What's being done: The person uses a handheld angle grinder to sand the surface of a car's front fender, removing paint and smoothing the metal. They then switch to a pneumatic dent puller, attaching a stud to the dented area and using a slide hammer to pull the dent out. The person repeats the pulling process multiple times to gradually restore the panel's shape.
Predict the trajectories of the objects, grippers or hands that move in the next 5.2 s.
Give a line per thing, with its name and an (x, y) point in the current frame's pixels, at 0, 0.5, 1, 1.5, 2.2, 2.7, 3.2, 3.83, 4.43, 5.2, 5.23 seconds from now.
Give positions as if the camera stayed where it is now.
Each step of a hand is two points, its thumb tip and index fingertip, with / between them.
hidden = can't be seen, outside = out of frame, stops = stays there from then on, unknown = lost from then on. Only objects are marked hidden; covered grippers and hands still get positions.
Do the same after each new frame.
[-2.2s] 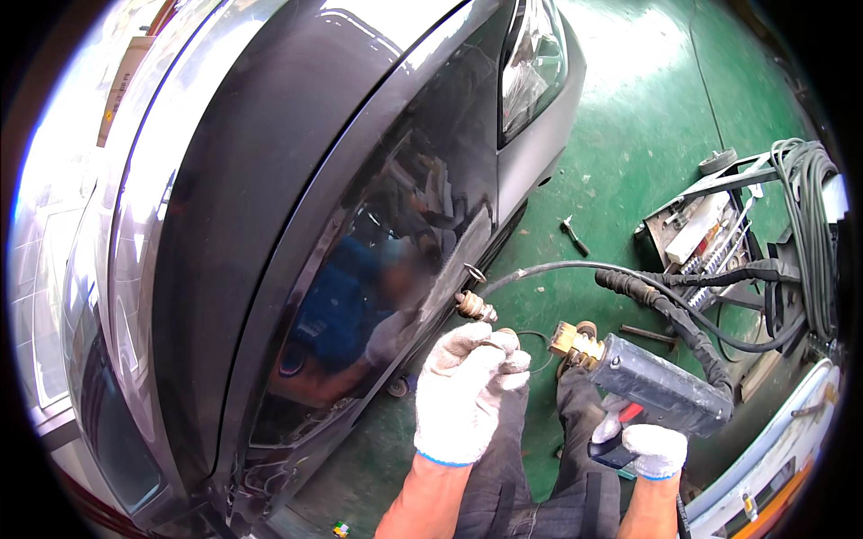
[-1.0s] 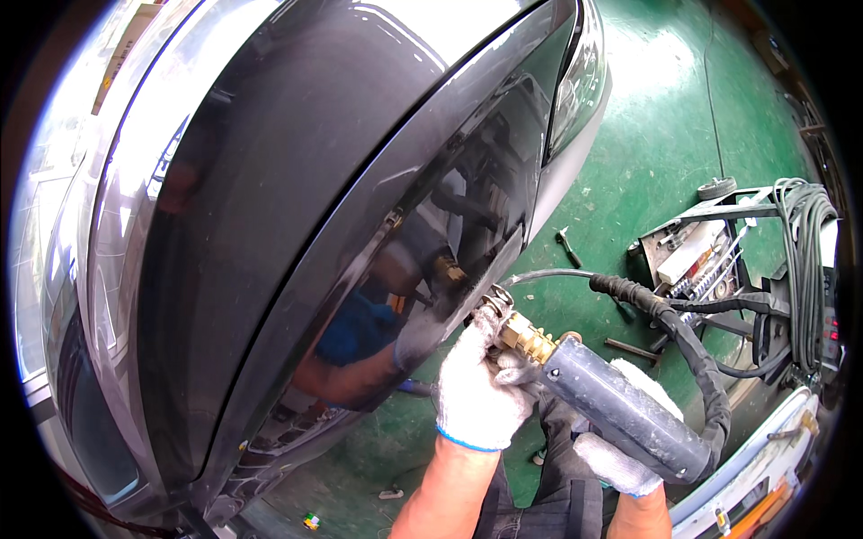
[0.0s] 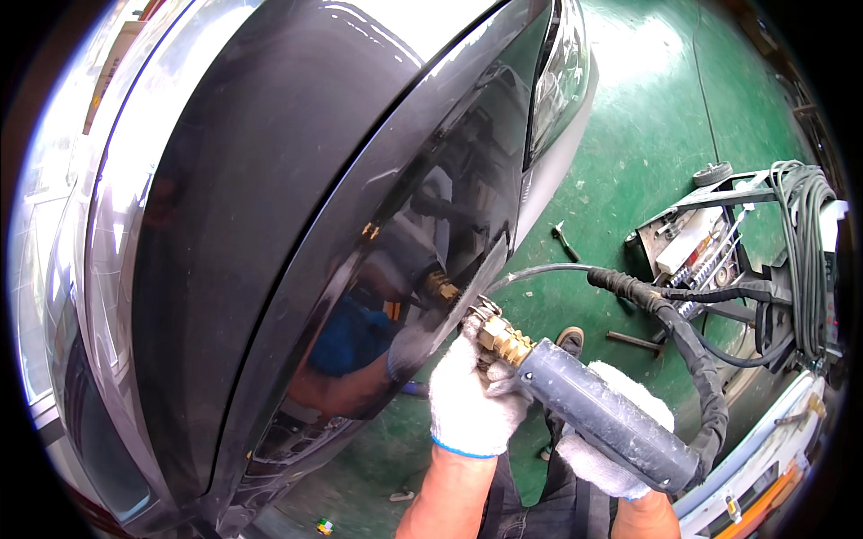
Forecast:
stud welding gun with brass tip: (593, 407) (581, 412) (635, 420) (634, 421) (634, 421) (635, 417) (611, 415) (592, 412) (587, 414) (582, 437) (585, 441)
metal pull washer: hidden hidden hidden (480, 349) (464, 358) (462, 360) (469, 327) stops
left hand: (460, 324)/(480, 320) (456, 318)/(476, 309) (473, 391)/(474, 359) (458, 354)/(473, 335) (481, 388)/(468, 349) (464, 361)/(476, 344) (465, 322)/(476, 328) (457, 324)/(477, 327) (456, 315)/(480, 322) (439, 341)/(474, 325) (444, 347)/(475, 330)
right hand: (559, 452)/(591, 376) (554, 454)/(578, 383) (599, 459)/(620, 401) (597, 460)/(623, 398) (598, 471)/(632, 386) (600, 470)/(625, 391) (578, 464)/(606, 388) (555, 462)/(590, 389) (555, 452)/(582, 384) (587, 430)/(578, 397) (587, 437)/(582, 402)

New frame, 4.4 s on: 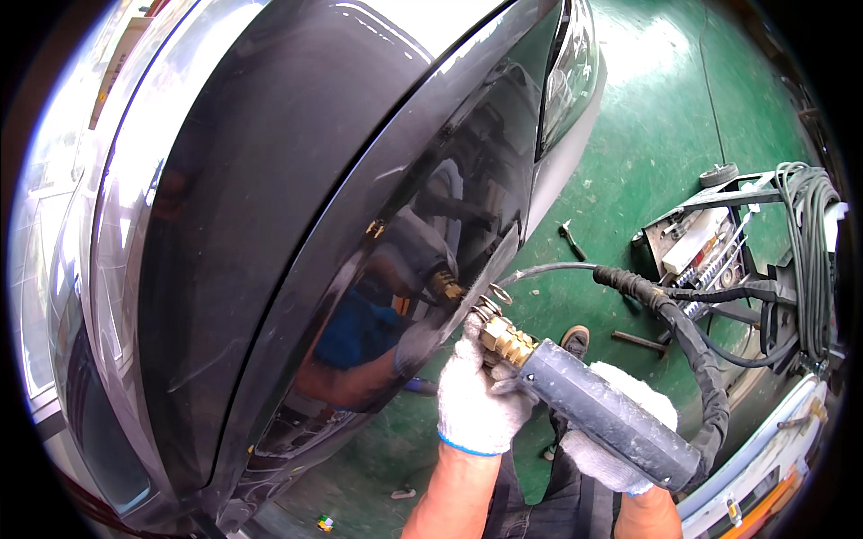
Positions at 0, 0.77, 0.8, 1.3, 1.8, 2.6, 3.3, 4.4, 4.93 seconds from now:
stud welding gun with brass tip: (593, 407) (587, 431) (591, 435) (596, 435) (611, 433) (577, 426) (573, 425) (557, 417) (595, 436)
metal pull washer: hidden hidden hidden (462, 355) (462, 322) (464, 329) (462, 328) (452, 320) (475, 317)
left hand: (464, 307)/(488, 314) (447, 333)/(482, 317) (452, 339)/(483, 323) (449, 363)/(443, 335) (442, 322)/(462, 315) (445, 337)/(468, 320) (444, 334)/(476, 322) (433, 325)/(465, 311) (440, 400)/(442, 372)
right hand: (561, 445)/(588, 378) (593, 423)/(584, 391) (593, 431)/(588, 396) (572, 467)/(593, 417) (577, 473)/(601, 417) (565, 461)/(578, 392) (575, 428)/(571, 396) (537, 450)/(563, 385) (572, 463)/(600, 404)

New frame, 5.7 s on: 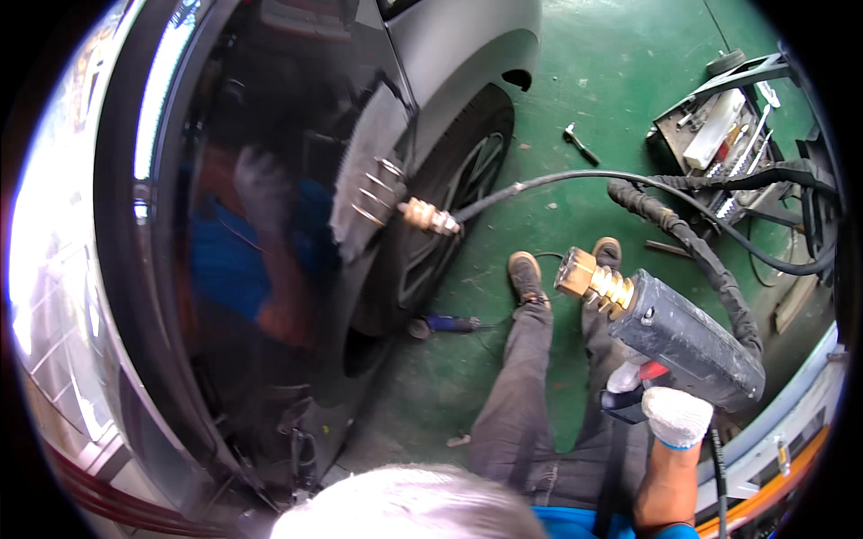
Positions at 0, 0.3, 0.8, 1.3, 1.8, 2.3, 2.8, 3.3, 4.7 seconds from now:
stud welding gun with brass tip: (674, 337) (683, 325) (666, 338) (655, 336) (590, 338) (573, 342) (555, 350) (591, 385) (706, 405)
metal pull washer: hidden hidden (327, 264) (348, 247) (370, 239) (360, 233) (364, 230) (341, 239) (341, 239)
left hand: outside outside/(454, 451) (388, 266)/(396, 240) (403, 254)/(416, 229) (401, 243)/(437, 224) (402, 233)/(428, 220) (397, 241)/(429, 223) (425, 282)/(447, 260) (699, 290)/(696, 274)
right hand: (646, 402)/(647, 339) (628, 398)/(625, 340) (636, 397)/(628, 341) (611, 416)/(619, 321) (541, 403)/(582, 304) (532, 397)/(568, 307) (526, 394)/(542, 310) (563, 430)/(584, 349) (712, 444)/(691, 427)

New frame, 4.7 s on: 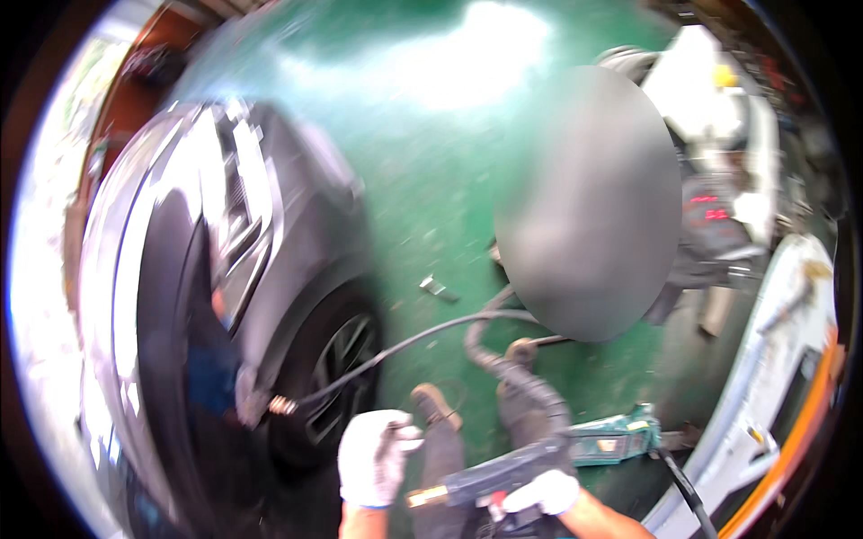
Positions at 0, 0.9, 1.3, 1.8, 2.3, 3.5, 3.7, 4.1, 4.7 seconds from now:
stud welding gun with brass tip: (496, 478) (541, 399) hidden (764, 258) hidden hidden hidden hidden hidden
left hand: (388, 423)/(394, 413) (437, 385)/(439, 376) (400, 491)/(402, 489) (420, 478)/(421, 473) (422, 489)/(423, 485) outside outside (452, 523)/(454, 525) (494, 388)/(498, 385)
right hand: (510, 504)/(489, 494) (555, 470)/(547, 440) unknown

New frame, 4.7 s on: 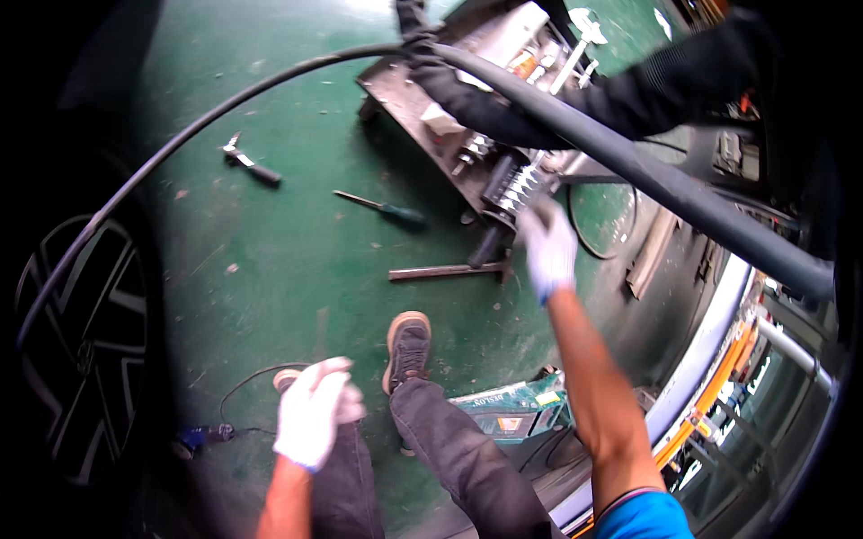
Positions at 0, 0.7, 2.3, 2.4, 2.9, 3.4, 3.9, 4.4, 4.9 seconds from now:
slide hammer with hook: (519, 191) (519, 191) (567, 516) (556, 528) (554, 479) (539, 475) (512, 480) hidden hidden
left hand: (332, 378)/(339, 369) (299, 518)/(302, 515) unknown
right hand: (514, 223)/(526, 213) (494, 160)/(493, 163) (536, 472)/(537, 470) (525, 478)/(529, 475) (542, 475)/(544, 430) (550, 478)/(558, 467) (529, 471)/(536, 463) outside unknown

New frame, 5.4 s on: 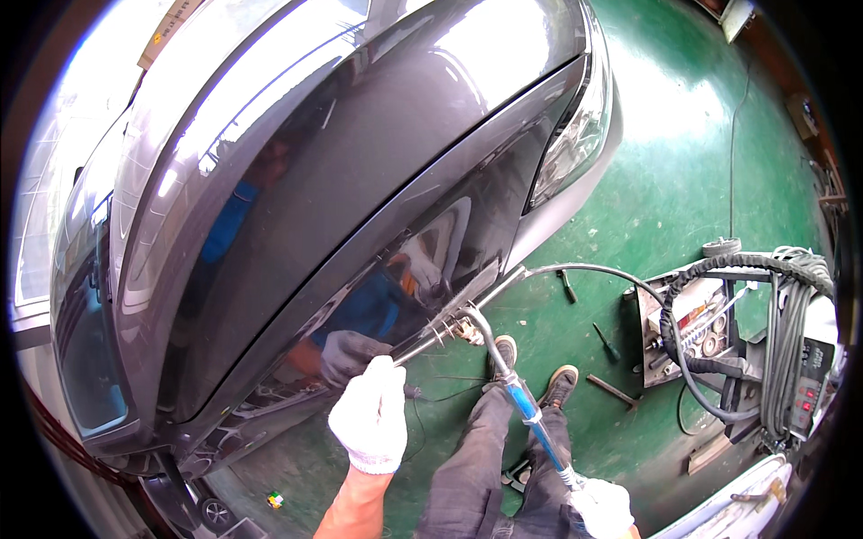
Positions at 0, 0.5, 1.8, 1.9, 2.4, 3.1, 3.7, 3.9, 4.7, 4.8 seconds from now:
slide hammer with hook: (542, 438) (538, 433) (515, 438) (520, 436) (541, 433) (545, 431) (543, 434) (544, 432) (539, 432) (535, 434)
left hand: (395, 378)/(386, 363) (391, 376)/(382, 362) (411, 414)/(383, 389) (477, 392)/(477, 371) (502, 326)/(520, 322) (500, 325)/(516, 321) (500, 333)/(519, 329) (493, 330)/(512, 327) stops
right hand: (574, 503)/(576, 505) (572, 492)/(580, 496) (537, 518)/(549, 505) (546, 521)/(556, 501) (561, 504)/(576, 484) (558, 487)/(572, 472) (575, 509)/(583, 495) (550, 486)/(560, 474) (551, 492)/(559, 478) (569, 511)/(574, 497)

